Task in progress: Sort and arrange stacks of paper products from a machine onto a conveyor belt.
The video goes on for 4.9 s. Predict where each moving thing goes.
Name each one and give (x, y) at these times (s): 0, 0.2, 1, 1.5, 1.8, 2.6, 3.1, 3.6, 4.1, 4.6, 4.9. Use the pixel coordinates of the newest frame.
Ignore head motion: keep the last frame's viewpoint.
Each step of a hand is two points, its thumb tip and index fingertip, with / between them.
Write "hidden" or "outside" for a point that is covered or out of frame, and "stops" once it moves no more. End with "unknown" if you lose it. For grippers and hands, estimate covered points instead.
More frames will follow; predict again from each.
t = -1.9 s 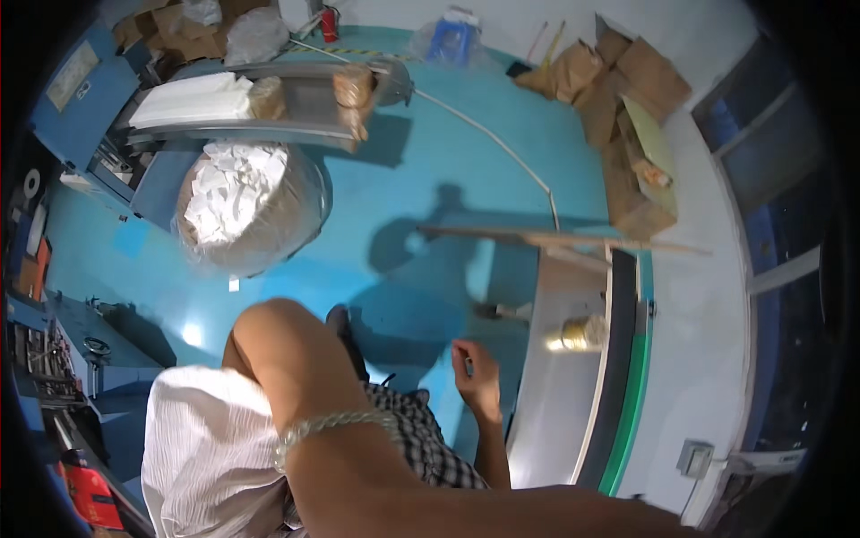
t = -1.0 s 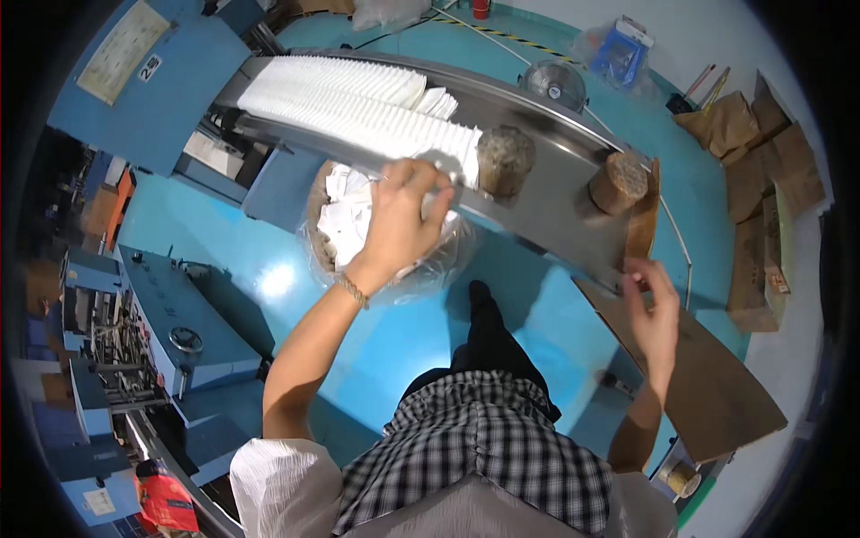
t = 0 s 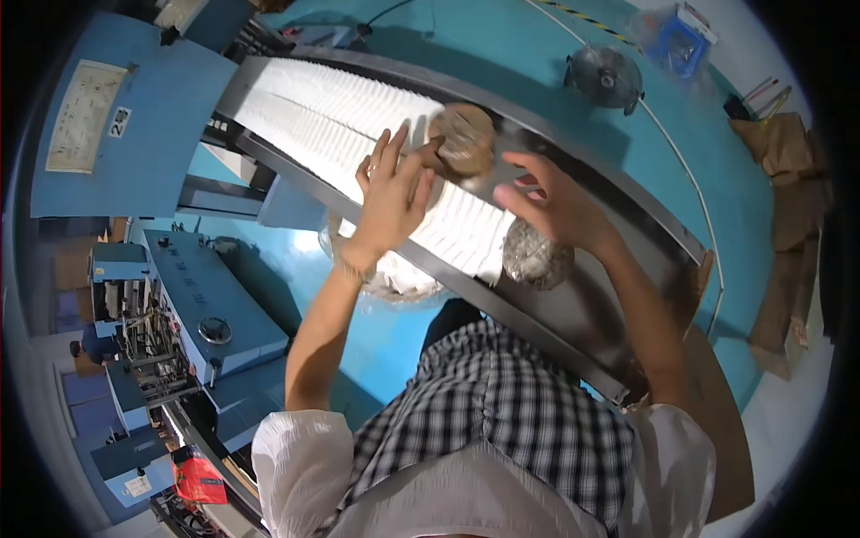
speckled-top cylindrical weight: (536, 253) (527, 258) (614, 244) stops
long stack of white folded tissues: (417, 208) (417, 208) (422, 210) (415, 199) (417, 197) (430, 187) (480, 235) (515, 247) outside outside outside
left hand: (433, 191)/(439, 153) (493, 288)/(492, 227) (485, 274)/(450, 221) (327, 145)/(296, 151) (323, 145)/(296, 150) (349, 128)/(332, 124) (420, 249)/(423, 167) (410, 232)/(406, 165) outside outside (613, 531)/(630, 515)
right hand: (505, 209)/(511, 163) (521, 292)/(516, 216) (534, 273)/(550, 237) (487, 281)/(513, 235) (484, 276)/(512, 232) (490, 223)/(521, 196) (537, 320)/(594, 275) (547, 338)/(605, 310) outside outside outside

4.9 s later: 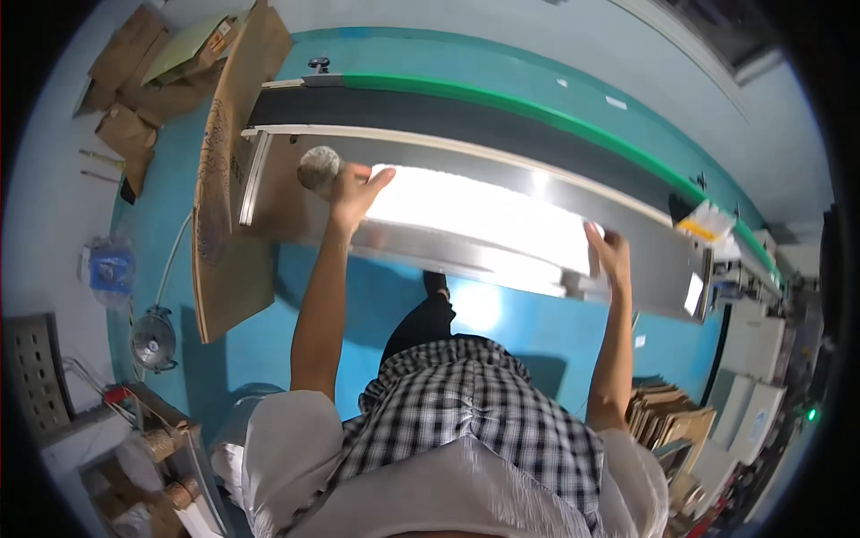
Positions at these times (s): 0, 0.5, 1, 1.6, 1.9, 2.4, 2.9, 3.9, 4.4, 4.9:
long stack of white folded tissues: (477, 215) (480, 189) (475, 198) (470, 197) (466, 195) (464, 192) (462, 189) (454, 189) (448, 186) (445, 186)
left hand: (398, 176)/(371, 165) (406, 184)/(373, 157) (570, 211)/(574, 180) (555, 211)/(562, 180) (553, 211)/(561, 178) (545, 207)/(554, 173) (539, 208)/(545, 170) (525, 203)/(529, 164) (520, 200)/(524, 162) (513, 196)/(521, 157)
right hand: (588, 230)/(601, 231) (571, 194)/(577, 210) (574, 204)/(572, 214) (576, 201)/(570, 207) (560, 191)/(557, 197) (555, 190)/(552, 195) (572, 187)/(567, 191) (542, 190)/(537, 196) (534, 186)/(528, 193) (527, 176)/(520, 185)

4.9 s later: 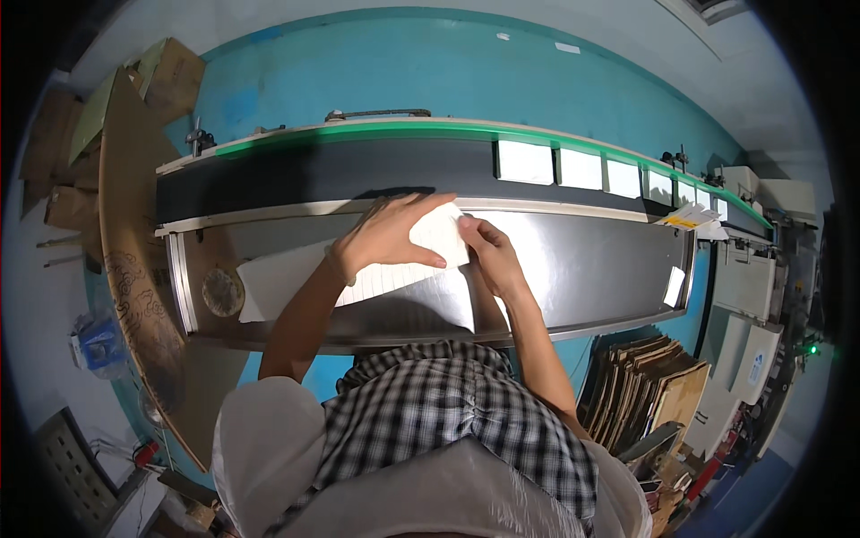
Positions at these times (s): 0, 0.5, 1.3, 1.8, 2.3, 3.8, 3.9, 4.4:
long stack of white folded tissues: (360, 269) (357, 273) (360, 268) (355, 271) (346, 276) (328, 277) stops
left hand: (442, 262)/(447, 203) (437, 261)/(440, 204) (439, 262)/(441, 203) (435, 265)/(436, 206) (429, 265)/(429, 210) (399, 267)/(400, 199) (400, 267)/(399, 207) (394, 264)/(394, 205)
right hand: (458, 224)/(454, 226) (480, 220)/(488, 214) (461, 220)/(454, 224) (446, 230)/(445, 231) (443, 219)/(445, 218) (422, 225)/(416, 238) (422, 229)/(419, 236) (410, 225)/(409, 233)

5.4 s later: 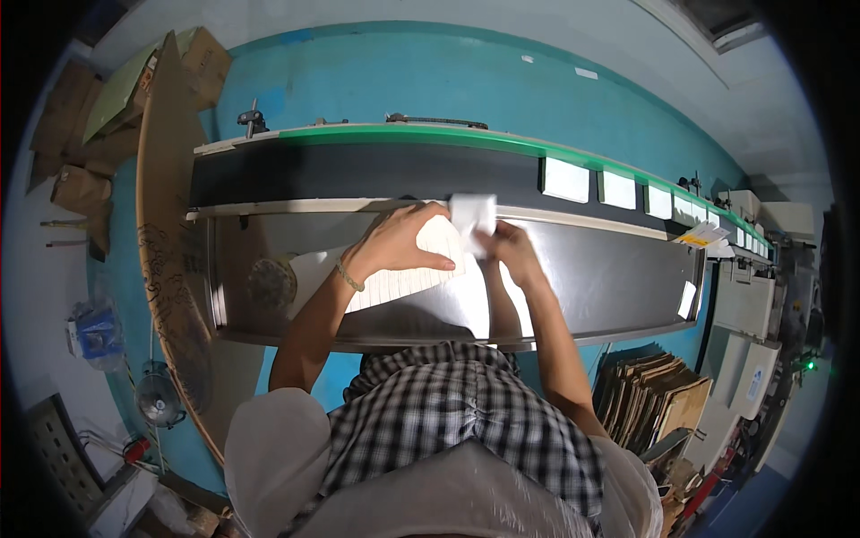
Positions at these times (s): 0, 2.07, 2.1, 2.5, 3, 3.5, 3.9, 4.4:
long stack of white folded tissues: (383, 273) (365, 262) (365, 260) (356, 263) (350, 265) (343, 266) (339, 259) (329, 254)
left hand: (451, 266)/(449, 213) (405, 264)/(407, 201) (404, 264)/(407, 202) (405, 260)/(405, 208) (399, 260)/(399, 204) (391, 255)/(387, 204) (384, 250)/(379, 205) (368, 246)/(364, 205)
right hand: (480, 225)/(479, 229) (416, 222)/(417, 224) (419, 225)/(419, 226) (420, 218)/(428, 217) (419, 231)/(422, 226) (408, 218)/(404, 224) (397, 209)/(403, 214) (407, 181)/(405, 192)

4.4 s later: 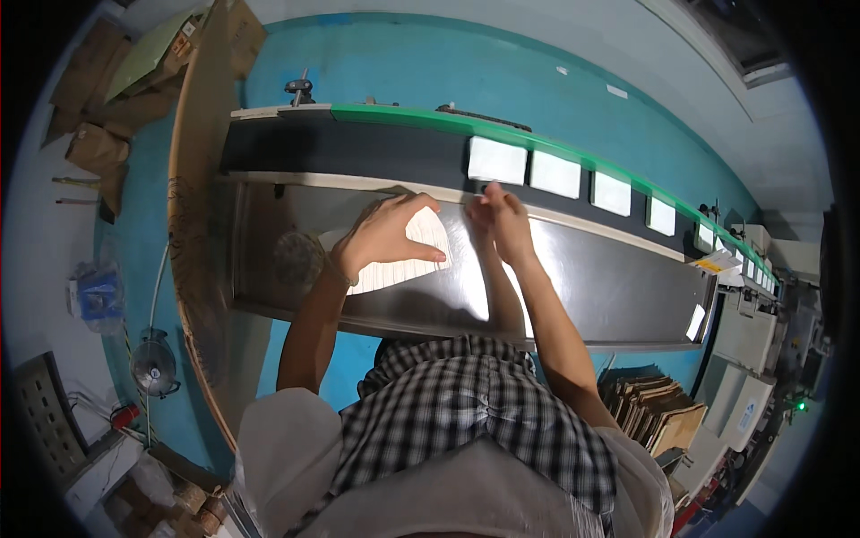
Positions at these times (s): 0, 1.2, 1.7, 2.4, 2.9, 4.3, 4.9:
long stack of white folded tissues: (392, 260) (366, 249) (354, 245) (330, 233) (333, 230) (345, 208) (344, 205)
left hand: (440, 257)/(435, 210) (403, 248)/(394, 205) (382, 248)/(378, 200) (330, 252)/(311, 236) (361, 250)/(312, 212) (352, 214)/(327, 185) (349, 214)/(322, 181)
right hand: (482, 190)/(475, 200) (444, 175)/(436, 189) (393, 223)/(393, 230) (359, 218)/(363, 223) (366, 234)/(372, 222) (368, 195)/(377, 200) (362, 194)/(371, 201)

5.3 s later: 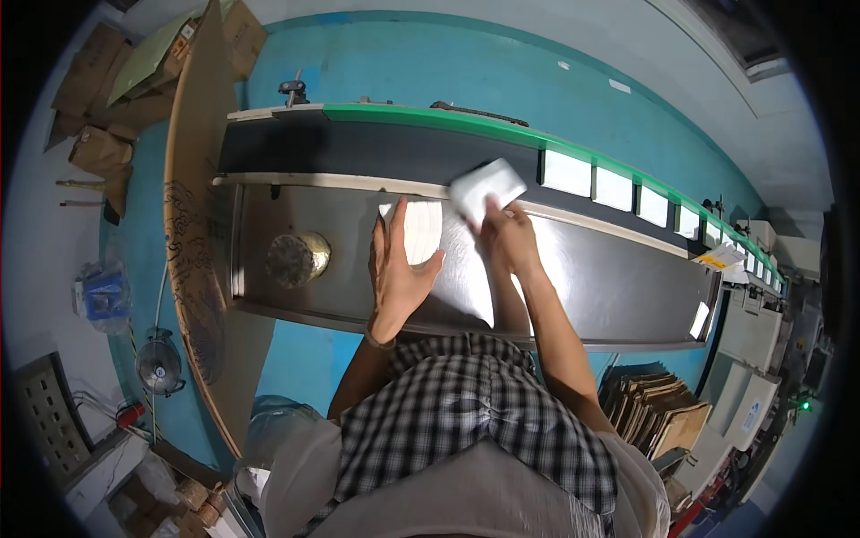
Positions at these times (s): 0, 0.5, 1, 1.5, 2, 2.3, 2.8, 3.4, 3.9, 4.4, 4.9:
long stack of white folded tissues: (415, 230) (411, 228) (399, 220) (388, 220) (398, 216) (395, 212) (387, 208) (384, 206) (414, 208) (404, 209) (415, 206)
small white folded tissue bundle: hidden hidden (422, 213) (527, 163) (527, 163) (577, 182) (520, 175) (425, 183) (535, 155) stops
left hand: (440, 252)/(398, 200) (431, 247)/(376, 197) (422, 239)/(386, 203) (403, 240)/(370, 207) (405, 233)/(381, 201) (397, 230)/(377, 197) (392, 223)/(372, 192) (390, 219)/(371, 188) (417, 229)/(394, 193) (417, 227)/(392, 194) (413, 220)/(403, 196)
right hand: (485, 202)/(481, 210) (437, 231)/(433, 235) (429, 219)/(422, 222) (504, 192)/(535, 193) (505, 186)/(520, 182) (590, 181)/(594, 181) (543, 208)/(564, 197) (459, 203)/(468, 180) (414, 205)/(433, 197) (427, 212)/(430, 206) (415, 198)/(426, 197)

